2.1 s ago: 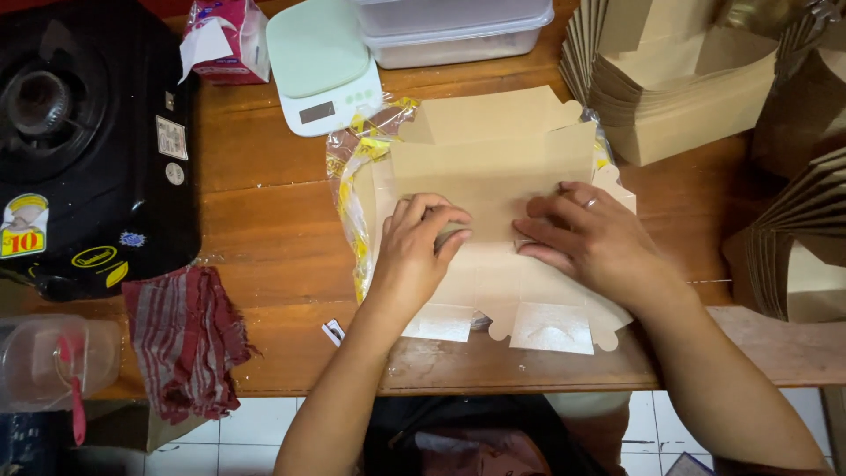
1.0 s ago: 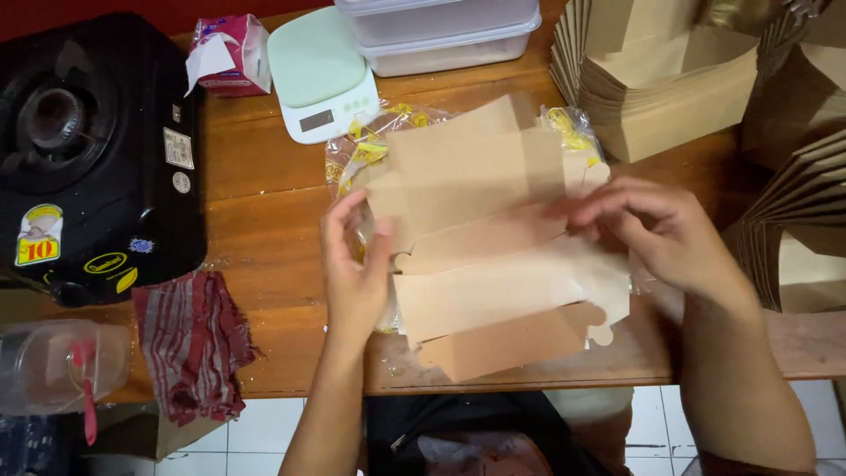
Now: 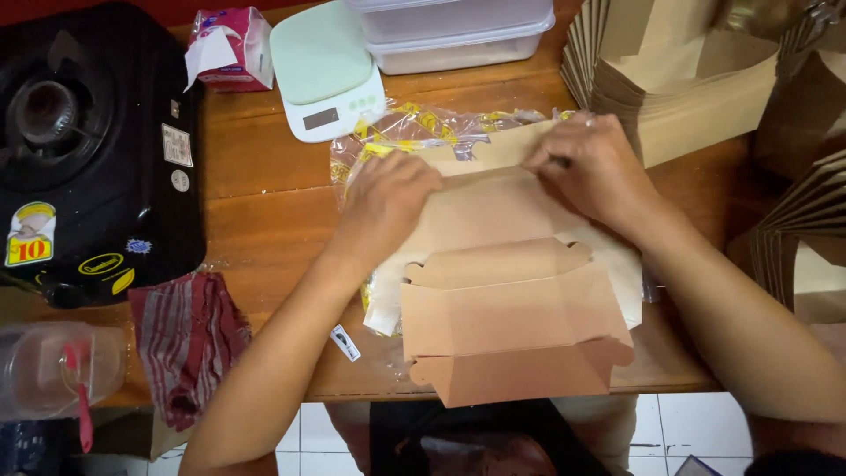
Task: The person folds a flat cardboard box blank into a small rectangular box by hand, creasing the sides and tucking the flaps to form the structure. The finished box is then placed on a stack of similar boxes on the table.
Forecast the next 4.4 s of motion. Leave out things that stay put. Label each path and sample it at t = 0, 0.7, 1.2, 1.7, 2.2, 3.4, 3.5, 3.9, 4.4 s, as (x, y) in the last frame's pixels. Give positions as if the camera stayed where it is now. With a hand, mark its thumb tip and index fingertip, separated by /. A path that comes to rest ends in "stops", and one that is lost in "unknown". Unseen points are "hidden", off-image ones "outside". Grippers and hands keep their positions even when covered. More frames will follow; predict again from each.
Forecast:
brown cardboard box blank: (505, 271) (495, 283) (499, 267) (534, 238) (553, 241) (530, 214) (531, 211) stops
left hand: (430, 188)/(440, 190) (431, 218)/(408, 193) (428, 209)/(398, 171) (453, 163)/(429, 151) (547, 183)/(550, 175) (573, 222)/(570, 228) (574, 224)/(569, 226) (570, 224)/(564, 218) (569, 224)/(563, 220)
right hand: (531, 172)/(527, 171) (525, 194)/(535, 188) (563, 193)/(574, 130) (615, 166)/(632, 129) (624, 181)/(646, 156) (606, 209)/(602, 205) (604, 207)/(602, 203) (593, 215)/(592, 210) (587, 215)/(594, 210)

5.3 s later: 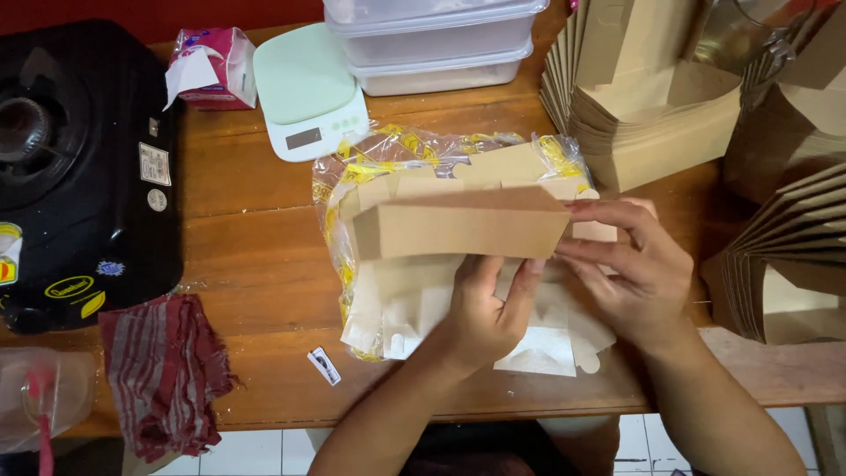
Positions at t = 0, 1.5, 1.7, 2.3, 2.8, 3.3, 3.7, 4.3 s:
brown cardboard box blank: (476, 231) (526, 183) (522, 177) (523, 184) (522, 188) (534, 188) (526, 184) (537, 196)
left hand: (532, 265)/(538, 235) (460, 233)/(471, 218) (493, 264)/(489, 233) (499, 258)/(506, 248) (504, 268)/(510, 257) (505, 257)/(503, 251) (510, 257)/(507, 255) (526, 286)/(520, 263)
right hand: (563, 251)/(557, 246) (538, 241)/(551, 218) (539, 216)/(544, 217) (542, 251)/(556, 244) (527, 257)/(546, 252) (533, 266)/(544, 262) (529, 252)/(540, 245) (538, 259)/(541, 251)

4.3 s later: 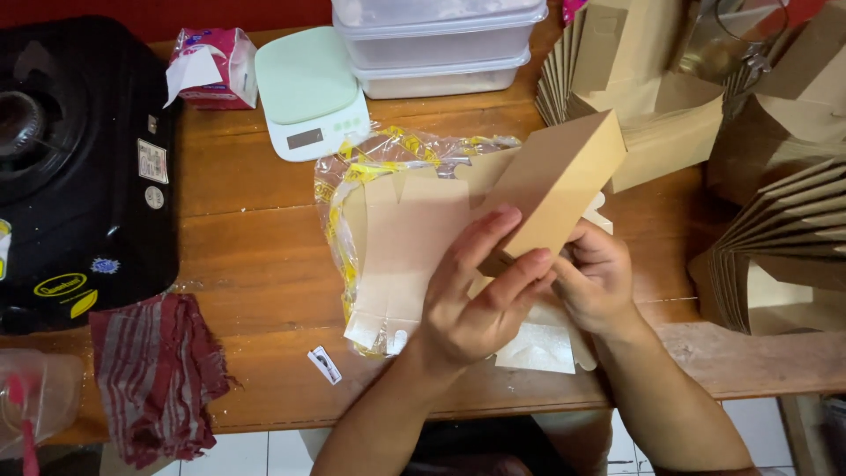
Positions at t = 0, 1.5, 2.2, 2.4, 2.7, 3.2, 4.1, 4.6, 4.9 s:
brown cardboard box blank: (549, 192) (489, 288) (451, 253) (463, 215) (480, 187) (431, 237) (419, 238) (420, 242) (404, 247)
left hand: (543, 275)/(541, 251) (413, 211)/(408, 206) (568, 322)/(522, 258) (524, 300)/(499, 256) (482, 291)/(489, 269) (458, 293)/(462, 286) (456, 288)/(462, 285) (472, 260)/(480, 248) (440, 259)/(414, 227)
right hand: (545, 255)/(546, 248) (531, 235)/(527, 208) (513, 249)/(513, 228) (526, 230)/(532, 233) (540, 224)/(544, 216) (505, 288)/(485, 305) (484, 290)/(484, 284) (467, 351)/(481, 243) (531, 293)/(511, 266)

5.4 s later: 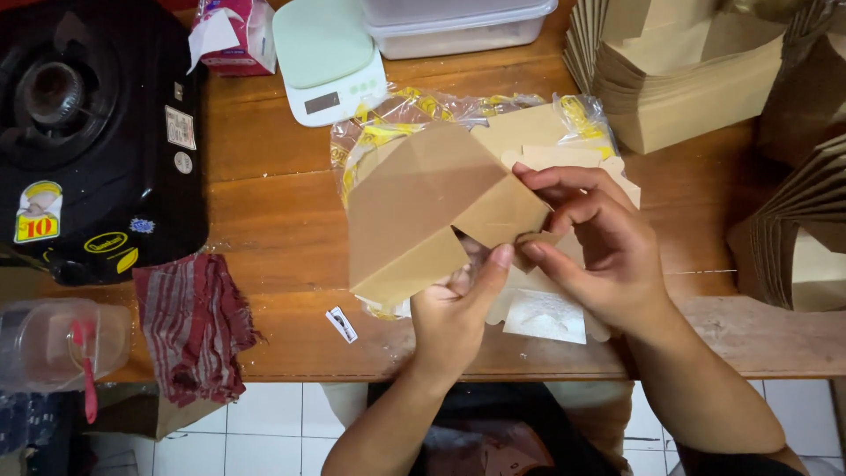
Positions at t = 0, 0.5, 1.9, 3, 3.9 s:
brown cardboard box blank: (443, 212) (428, 234) (533, 273) (469, 193) (457, 205)
left hand: (506, 253)/(507, 240) (521, 250)/(531, 248) (517, 237)/(539, 240) (508, 231)/(491, 258) (521, 245)/(503, 252)
right hand: (529, 245)/(549, 241) (536, 226)/(547, 217) (562, 244)/(543, 200) (528, 219)/(548, 214) (526, 218)/(529, 201)

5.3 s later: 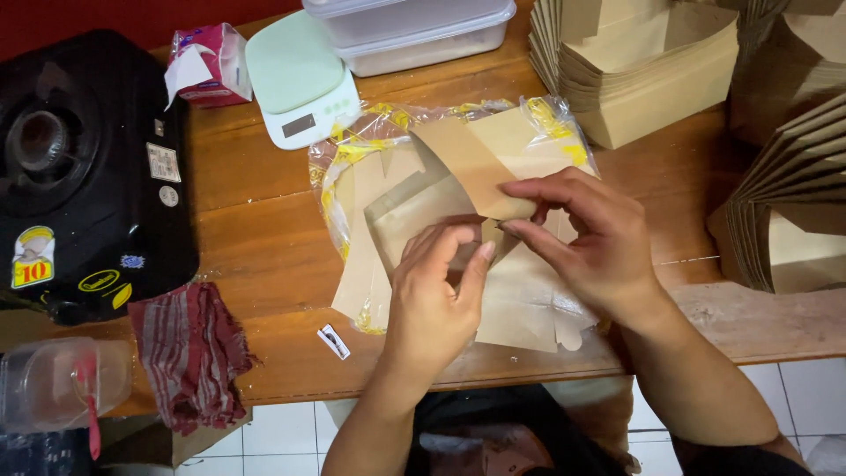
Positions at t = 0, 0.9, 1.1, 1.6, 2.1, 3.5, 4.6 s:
brown cardboard box blank: (449, 205) (457, 206) (452, 201) (488, 320) (465, 264) (472, 258) (472, 258)
left hand: (487, 246)/(484, 245) (494, 256)/(505, 246) (482, 257)/(490, 251) (386, 306)/(408, 328) (380, 271)/(391, 278) (413, 240)/(401, 202) (415, 240)/(406, 198)
right hand: (504, 223)/(507, 185) (532, 244)/(538, 225) (525, 256)/(531, 249) (545, 160)/(548, 178) (516, 220)/(521, 180) (501, 225)/(495, 178) (502, 215)/(500, 190)

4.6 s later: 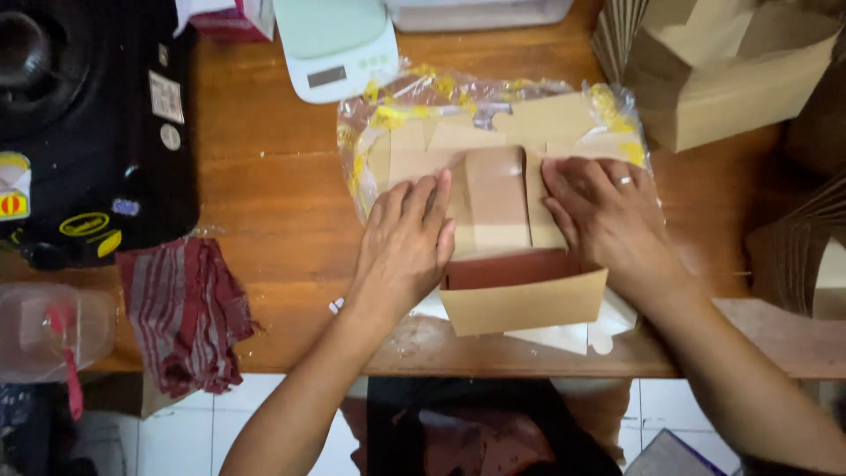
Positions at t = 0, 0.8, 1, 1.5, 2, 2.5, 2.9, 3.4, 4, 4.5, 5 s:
brown cardboard box blank: (509, 249) (506, 235) (509, 235) (509, 237) (538, 305) (560, 230) outside outside outside outside outside
left hand: (453, 222)/(448, 176) (464, 211)/(466, 157) (469, 209)/(471, 156) (458, 199)/(441, 162) (423, 303)/(461, 269) (485, 255)/(495, 266) outside/(819, 266) outside outside/(835, 225) outside/(821, 221) (834, 245)/(784, 246)
right hand: (546, 207)/(546, 179) (532, 192)/(524, 155) (528, 190)/(515, 154) (540, 200)/(540, 130) (589, 260)/(558, 256) (644, 255)/(649, 238) outside outside outside outside outside

